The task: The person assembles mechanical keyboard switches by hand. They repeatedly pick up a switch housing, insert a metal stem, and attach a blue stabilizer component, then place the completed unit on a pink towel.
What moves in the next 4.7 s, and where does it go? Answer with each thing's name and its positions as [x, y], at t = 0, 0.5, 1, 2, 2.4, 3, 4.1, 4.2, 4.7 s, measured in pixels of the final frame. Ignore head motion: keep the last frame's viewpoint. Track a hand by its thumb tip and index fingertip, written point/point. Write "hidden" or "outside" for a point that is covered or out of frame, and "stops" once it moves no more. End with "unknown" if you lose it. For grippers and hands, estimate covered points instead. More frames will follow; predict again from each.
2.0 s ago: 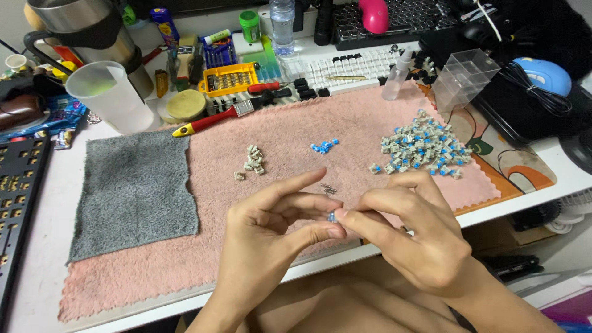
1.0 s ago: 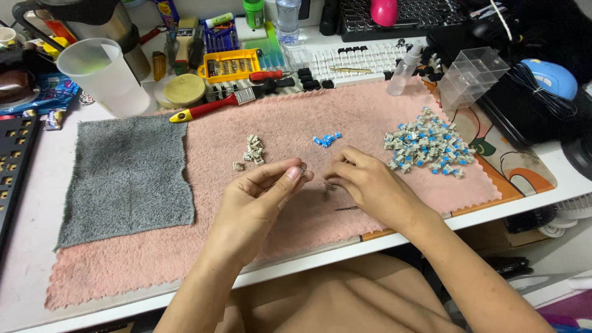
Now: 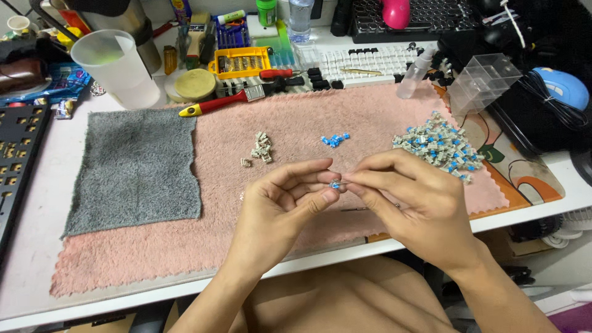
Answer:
clear switch top with blue stem: [335, 186] [324, 174] [327, 177] [337, 184] [341, 191] [339, 195] [341, 197] [334, 192] [342, 213]
beige switch bottom housing: hidden hidden hidden [370, 183] [369, 189] [360, 192] [348, 198] [342, 192] [347, 213]
left hand: [333, 198]/[330, 166] [318, 184]/[318, 158] [220, 127]/[225, 119] [342, 200]/[339, 166] [348, 208]/[343, 170] [345, 210]/[338, 169] [347, 206]/[328, 139] [339, 202]/[315, 131] [346, 217]/[335, 157]
right hand: [354, 186]/[344, 177] [338, 181]/[325, 158] [265, 162]/[265, 146] [371, 196]/[384, 159] [369, 202]/[386, 171] [366, 204]/[366, 191] [351, 204]/[354, 188] [348, 200]/[342, 192] [346, 217]/[335, 215]

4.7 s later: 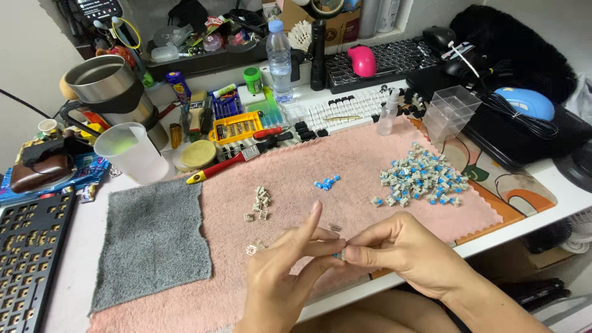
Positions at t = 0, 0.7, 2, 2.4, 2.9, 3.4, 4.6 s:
clear switch top with blue stem: [339, 255] [328, 243] [350, 213] hidden hidden hidden hidden
beige switch bottom housing: [343, 254] [334, 243] [353, 213] hidden hidden hidden hidden
left hand: [341, 259]/[320, 208] [337, 247]/[337, 234] [355, 260]/[348, 216] [304, 242]/[309, 226] [264, 242]/[269, 226] [233, 244]/[239, 234] [252, 242]/[253, 233]
right hand: [345, 258]/[336, 257] [340, 246]/[333, 252] [358, 218]/[349, 222] [422, 165]/[419, 159] [433, 159]/[424, 147] [347, 217]/[333, 211] [337, 229]/[333, 226]

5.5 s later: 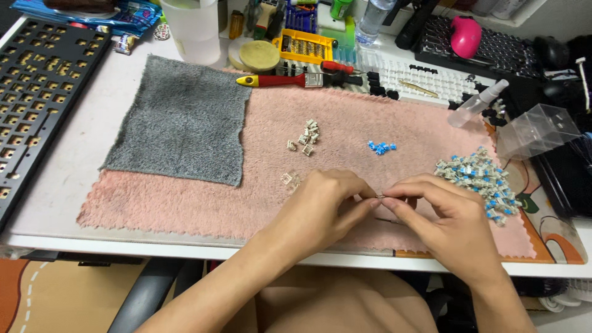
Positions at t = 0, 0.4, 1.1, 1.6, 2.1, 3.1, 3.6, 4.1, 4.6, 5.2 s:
small metal spring: [380, 197] [401, 162] hidden hidden hidden hidden hidden hidden hidden hidden
blue switch stem: [393, 147] [393, 147] [393, 147] hidden hidden [384, 198] [388, 192] [388, 193] [394, 202] [406, 213]
clear switch top housing: hidden hidden hidden hidden hidden hidden hidden hidden [395, 209] [397, 188]
left hand: [376, 202]/[372, 206] [367, 194]/[350, 195] [374, 193]/[377, 185] [373, 189]/[378, 185] [381, 194]/[385, 184] [384, 195]/[385, 179] [324, 209]/[336, 187] [316, 214]/[329, 205] [394, 221]/[390, 208] [391, 194]/[405, 183]
right hand: [387, 203]/[386, 198] [407, 166]/[406, 163] [400, 149]/[399, 140] [399, 156]/[398, 151] [393, 201]/[395, 191] [395, 211]/[393, 197] [398, 208]/[396, 195] [398, 207]/[397, 196] [407, 216]/[404, 204] [421, 227]/[415, 213]

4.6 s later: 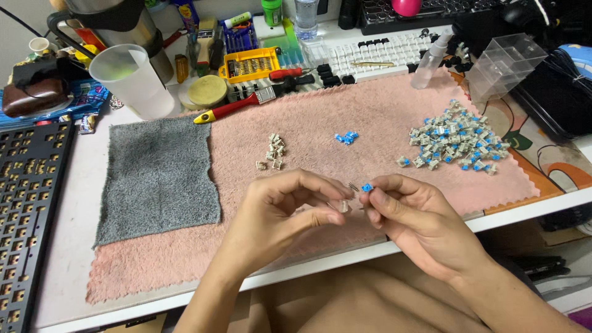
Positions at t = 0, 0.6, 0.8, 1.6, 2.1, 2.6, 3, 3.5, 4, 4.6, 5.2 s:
blue switch stem: [366, 188] [375, 198] [371, 200] [371, 197] [365, 199] [361, 201] [363, 202] [368, 199] [366, 199] [362, 199] [341, 199]
clear switch top housing: [343, 206] [338, 186] [344, 181] [354, 187] [359, 198] [360, 198] [365, 199] [370, 197] [369, 198] [365, 197] [342, 199]
left hand: [343, 219]/[340, 205] [333, 194]/[346, 177] [337, 188]/[351, 172] [350, 201]/[354, 182] [358, 215]/[355, 189] [358, 212]/[358, 190] [362, 210]/[364, 195] [366, 213]/[363, 194] [366, 215]/[362, 200] [365, 214]/[362, 200] [343, 212]/[344, 191]
right hand: [377, 200]/[371, 189] [386, 210]/[377, 198] [382, 212]/[376, 199] [387, 211]/[386, 202] [379, 213]/[377, 203] [377, 215]/[372, 208] [376, 209]/[374, 207] [384, 200]/[389, 198] [384, 202]/[387, 196] [382, 204]/[382, 197] [364, 209]/[352, 190]

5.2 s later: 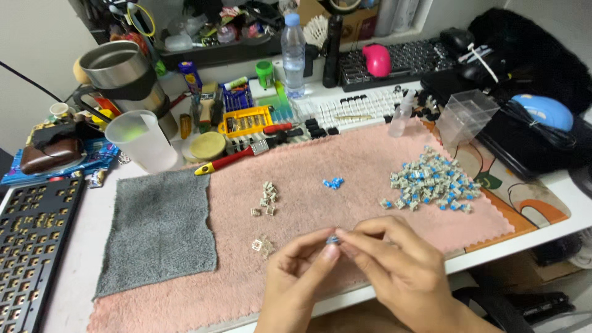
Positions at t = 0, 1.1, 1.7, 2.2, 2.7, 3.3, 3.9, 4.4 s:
small metal spring: hidden hidden [287, 259] [288, 257] [290, 261] [285, 277] [284, 283] hidden
blue switch stem: [333, 240] [255, 244] [279, 258] [281, 258] [282, 261] [275, 280] [278, 285] [289, 286]
clear switch top housing: [333, 240] [256, 244] [282, 258] [284, 257] [284, 261] [279, 279] [281, 284] [293, 284]
beige switch bottom housing: hidden [268, 209] [311, 241] [317, 238] [310, 254] [307, 267] [305, 276] [299, 281]
left hand: [336, 253]/[336, 233] [250, 255]/[256, 237] [280, 270]/[282, 251] [282, 270]/[283, 253] [285, 274]/[285, 255] [284, 288]/[275, 273] [286, 292]/[277, 275] [292, 296]/[279, 274]
right hand: [352, 249]/[339, 232] [268, 215]/[267, 209] [318, 244]/[305, 231] [319, 251]/[310, 232] [316, 263]/[304, 254] [311, 275]/[302, 260] [309, 283]/[300, 271] [309, 284]/[303, 268]

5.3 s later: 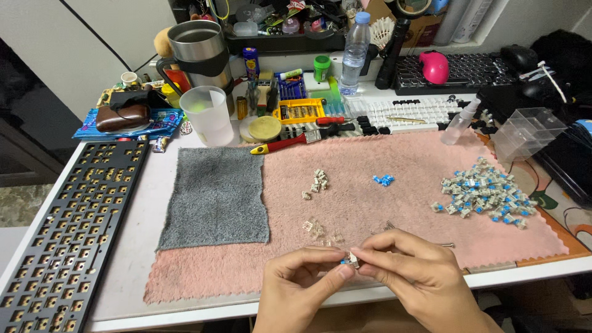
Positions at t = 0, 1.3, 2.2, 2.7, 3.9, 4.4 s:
blue switch stem: [344, 262] [368, 286] [368, 287] [361, 296] [381, 256] [428, 208]
clear switch top housing: [349, 261] [372, 286] [371, 286] [366, 295] [384, 258] [430, 208]
beige switch bottom housing: [353, 260] [376, 288] [375, 286] [370, 295] [388, 259] [433, 210]
left hand: [349, 273]/[345, 258] [374, 303]/[370, 281] [380, 296]/[359, 240] [369, 305]/[343, 267] [387, 308]/[376, 254] [364, 273]/[364, 261]
right hand: [363, 272]/[351, 253] [385, 296]/[379, 279] [399, 295]/[375, 276] [374, 305]/[361, 303] [395, 270]/[379, 262] [433, 219]/[432, 211]

